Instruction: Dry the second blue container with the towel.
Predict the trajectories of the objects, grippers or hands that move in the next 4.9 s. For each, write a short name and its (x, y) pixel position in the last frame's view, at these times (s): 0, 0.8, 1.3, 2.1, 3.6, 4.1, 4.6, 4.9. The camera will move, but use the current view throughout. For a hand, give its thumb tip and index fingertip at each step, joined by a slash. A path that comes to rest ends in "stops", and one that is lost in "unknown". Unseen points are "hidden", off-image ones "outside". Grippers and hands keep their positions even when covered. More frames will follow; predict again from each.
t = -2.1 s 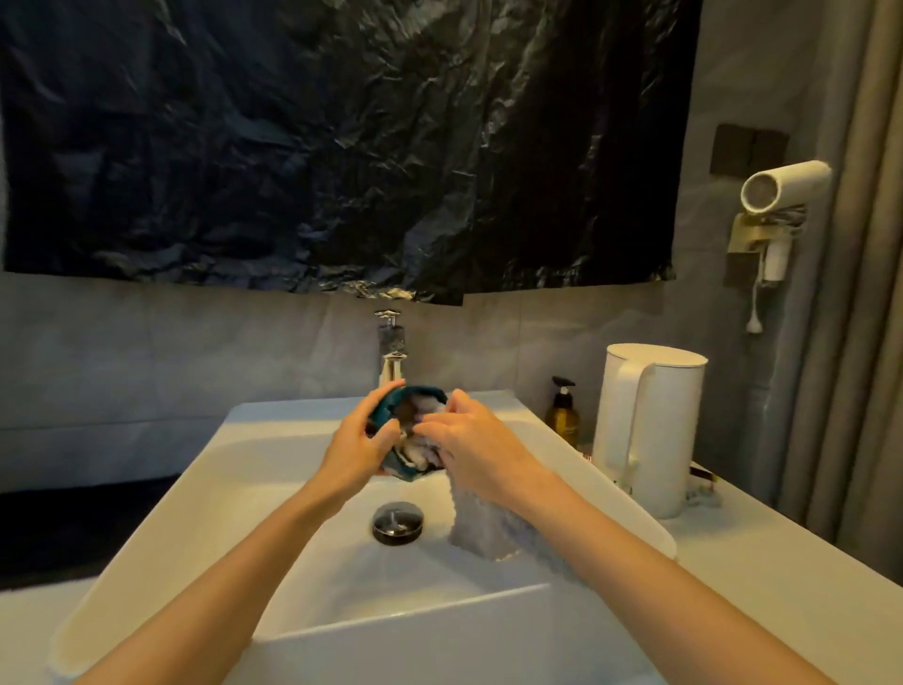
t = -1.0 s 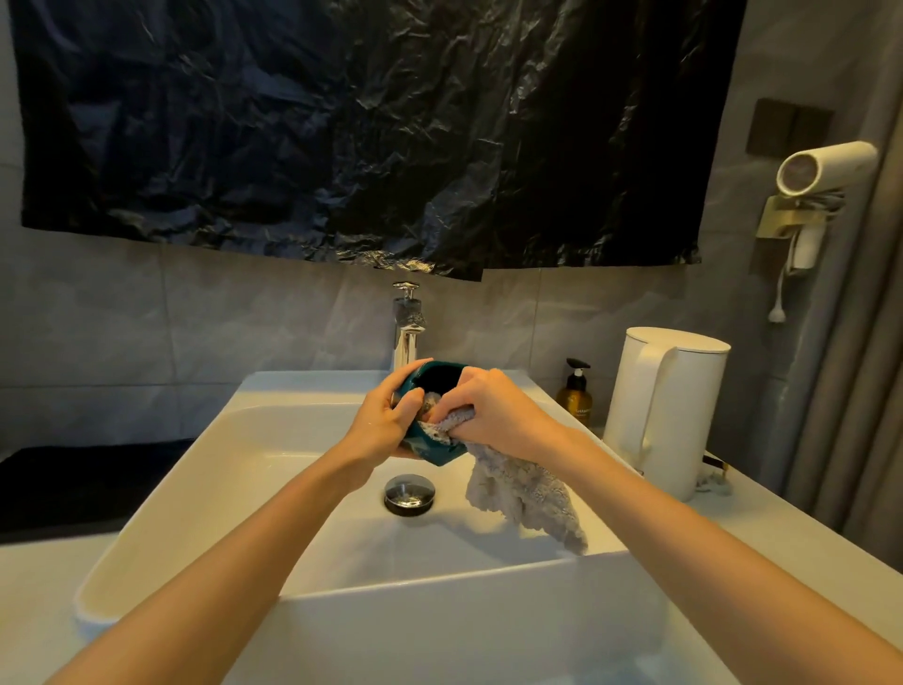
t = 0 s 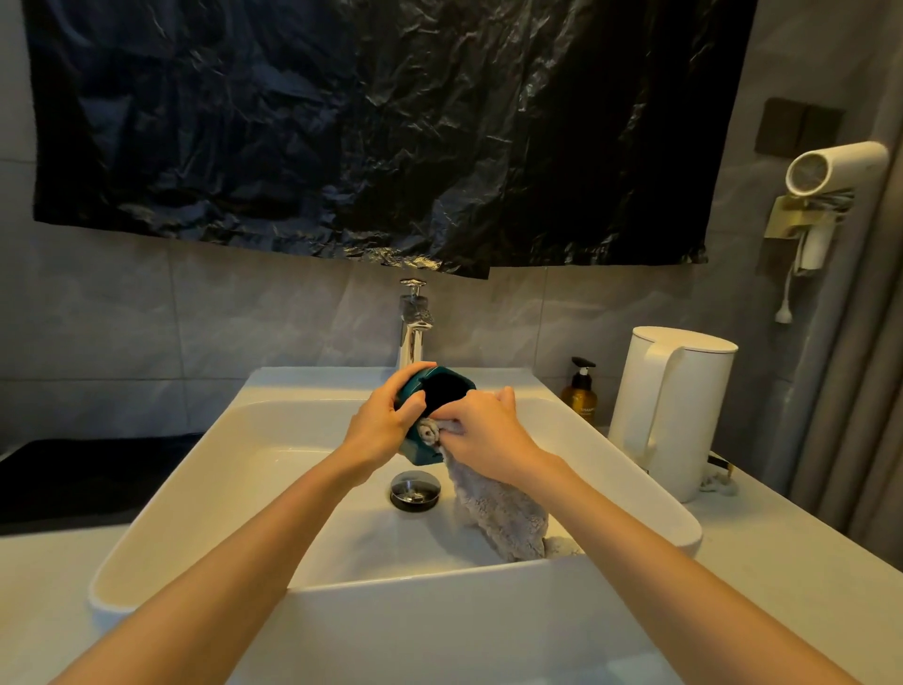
dark teal faceted container: (433, 411) (432, 411) (425, 412) (427, 429) (445, 426) (447, 426) (447, 433) (448, 413)
grey textured towel: (498, 504) (485, 491) (491, 463) (482, 471) (507, 456) (510, 472) (504, 475) (521, 466)
left hand: (420, 388)/(433, 363) (421, 384)/(433, 359) (412, 381)/(422, 359) (429, 395)/(430, 379) (440, 399)/(445, 375) (441, 401)/(446, 376) (441, 402)/(450, 379) (423, 385)/(428, 368)
right hand: (437, 417)/(422, 424) (439, 399)/(439, 389) (470, 386)/(459, 368) (461, 384)/(467, 389) (487, 420)/(475, 395) (477, 417)/(466, 384) (499, 417)/(490, 413) (540, 407)/(516, 384)

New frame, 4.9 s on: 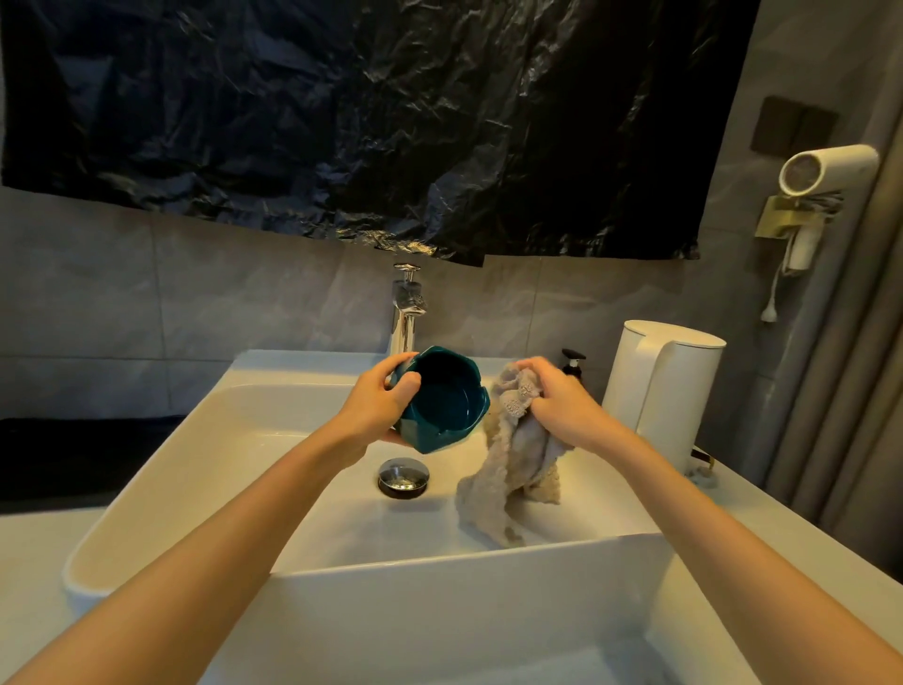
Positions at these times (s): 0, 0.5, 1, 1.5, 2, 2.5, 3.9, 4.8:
dark teal faceted container: (440, 400) (453, 413) (447, 416) (450, 424) (436, 403) (437, 401) (447, 393) (458, 378)
grey textured towel: (511, 455) (521, 461) (513, 477) (512, 486) (502, 476) (490, 478) (477, 479) (500, 475)
left hand: (415, 371)/(421, 354) (433, 381)/(438, 362) (433, 384)/(440, 362) (438, 392)/(445, 371) (422, 374)/(422, 353) (430, 380)/(426, 346) (444, 389)/(443, 344) (459, 397)/(423, 346)
right hand: (532, 396)/(509, 373) (473, 366)/(467, 363) (458, 377)/(473, 353) (468, 386)/(468, 372) (471, 390)/(468, 379) (475, 393)/(462, 394) (466, 417)/(462, 419) (500, 361)/(496, 360)

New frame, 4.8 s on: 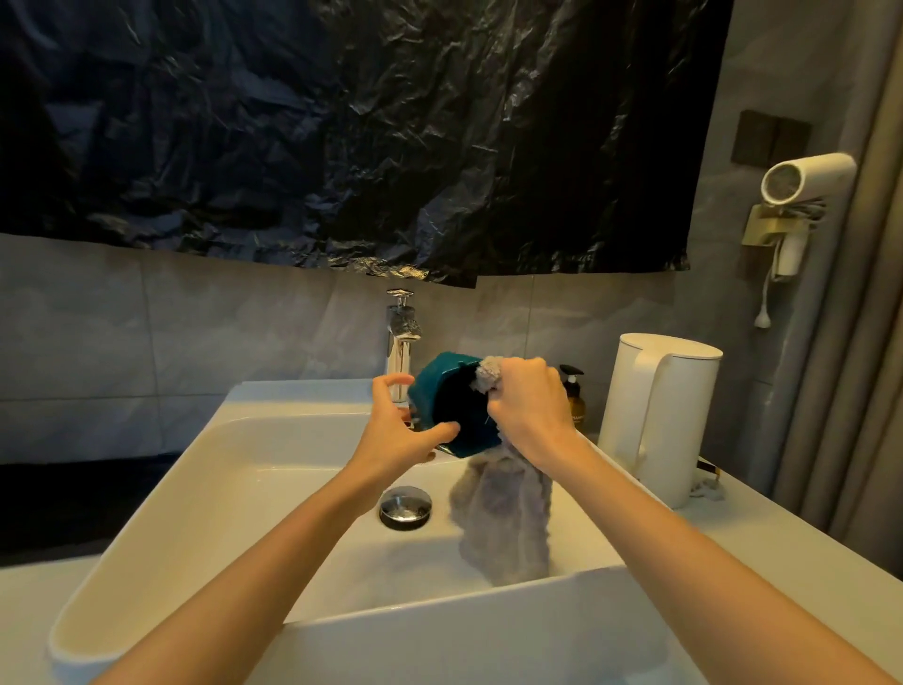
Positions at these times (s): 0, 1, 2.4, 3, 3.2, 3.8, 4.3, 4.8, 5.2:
dark teal faceted container: (456, 404) (449, 421) (428, 411) (419, 403) (419, 396) (442, 388) (438, 424) (428, 414) (433, 407)
grey textured towel: (504, 501) (510, 502) (485, 501) (464, 492) (474, 474) (468, 499) (476, 503) (466, 495) (490, 495)
left hand: (458, 423)/(419, 373) (441, 419)/(426, 379) (418, 412)/(410, 369) (407, 409)/(402, 385) (403, 403)/(396, 385) (451, 389)/(406, 357) (439, 420)/(431, 404) (429, 410)/(415, 391) (435, 408)/(416, 386)
right hand: (498, 384)/(493, 382) (476, 388)/(472, 380) (467, 389)/(466, 381) (442, 427)/(433, 402) (476, 400)/(460, 392) (480, 405)/(478, 406) (489, 394)/(479, 386) (459, 415)/(449, 385) (477, 382)/(476, 374)

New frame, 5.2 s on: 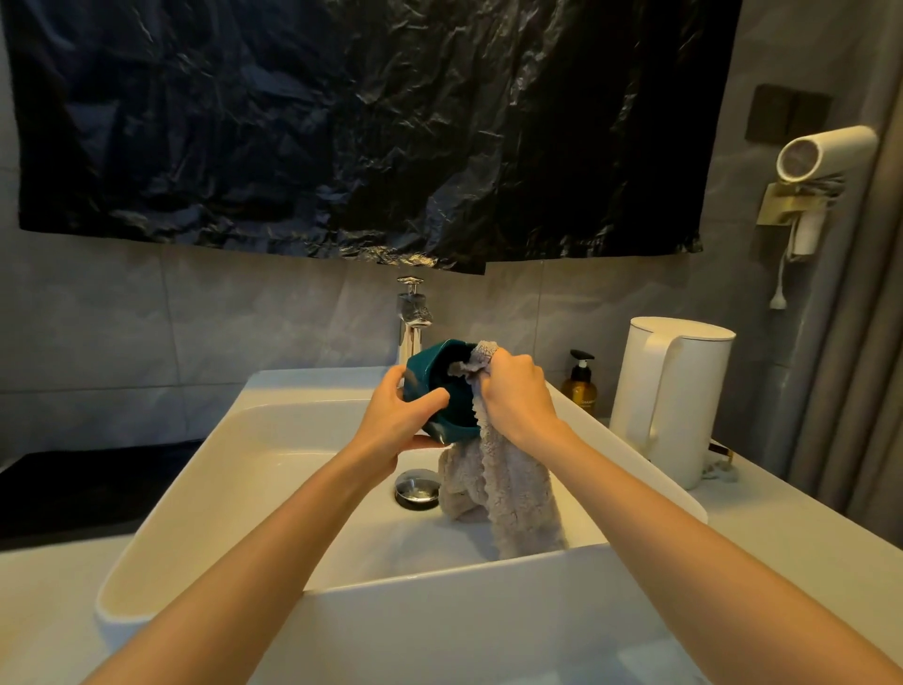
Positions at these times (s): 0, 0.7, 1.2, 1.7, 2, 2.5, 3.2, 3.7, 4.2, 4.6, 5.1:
dark teal faceted container: (444, 391) (447, 371) (436, 364) (510, 355) (519, 363) (524, 367) (511, 374) (505, 385) (490, 395) (481, 368) (492, 369)
grey textured towel: (502, 476) (497, 456) (472, 478) (465, 459) (465, 454) (490, 447) (470, 455) (467, 457) (448, 477) (476, 465) (472, 465)
left hand: (447, 392)/(428, 371) (443, 385)/(443, 375) (433, 374)/(429, 370) (446, 375)/(439, 362) (475, 338)/(467, 317) (500, 331)/(501, 298) (472, 325)/(491, 312) (464, 337)/(487, 320) (467, 371)/(468, 339) (471, 348)/(444, 321) (460, 339)/(461, 310)
right hand: (487, 367)/(486, 358) (486, 378)/(478, 375) (489, 346)/(474, 358) (524, 366)/(519, 369) (532, 377)/(523, 374) (521, 391)/(514, 387) (519, 392)/(511, 385) (518, 397)/(506, 391) (497, 367)/(510, 366) (488, 379)/(498, 377) (514, 375)/(505, 345)

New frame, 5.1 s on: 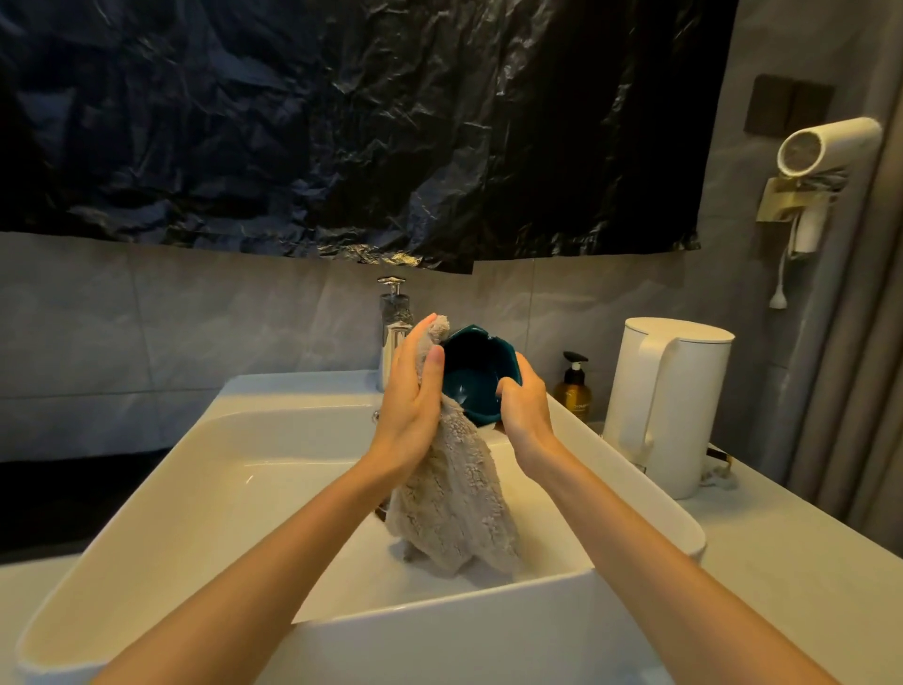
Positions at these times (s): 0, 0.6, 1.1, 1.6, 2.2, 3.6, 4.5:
dark teal faceted container: (477, 374) (476, 392) (463, 414) (470, 373) (490, 381) (468, 392) (443, 395)
grey textured towel: (451, 480) (435, 496) (414, 505) (456, 492) (432, 500) (427, 504) (415, 500)
left hand: (439, 345)/(441, 313) (437, 353)/(454, 335) (445, 374)/(449, 356) (438, 352)/(418, 326) (453, 361)/(450, 320) (450, 356)/(444, 336) (428, 371)/(422, 345)
right hand: (500, 381)/(491, 349) (499, 390)/(482, 362) (463, 377)/(465, 347) (490, 387)/(489, 358) (504, 393)/(494, 364) (489, 384)/(474, 359) (420, 431)/(441, 341)

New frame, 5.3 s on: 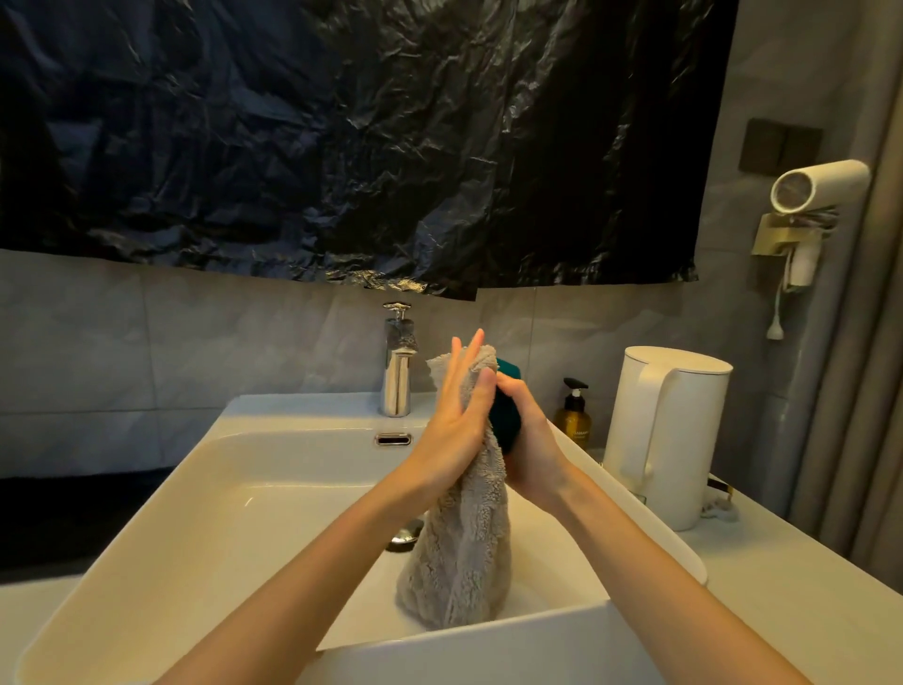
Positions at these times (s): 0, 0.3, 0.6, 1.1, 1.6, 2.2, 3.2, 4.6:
dark teal faceted container: (504, 405) (501, 403) (507, 396) (520, 383) (507, 396) (518, 395) (506, 400) (775, 448)
grey textured towel: (461, 516) (469, 504) (463, 487) (497, 520) (469, 516) (449, 513) (440, 503) outside
left hand: (496, 365)/(487, 323) (491, 341)/(490, 329) (477, 323)/(502, 331) (497, 384)/(487, 372) (465, 355)/(463, 338) (482, 398)/(496, 354) (464, 370)/(467, 336) (745, 402)/(714, 398)
right hand: (491, 375)/(461, 378) (489, 377)/(467, 380) (505, 375)/(472, 375) (538, 362)/(502, 359) (509, 375)/(481, 375) (524, 368)/(482, 369) (512, 379)/(483, 380) (749, 445)/(772, 350)

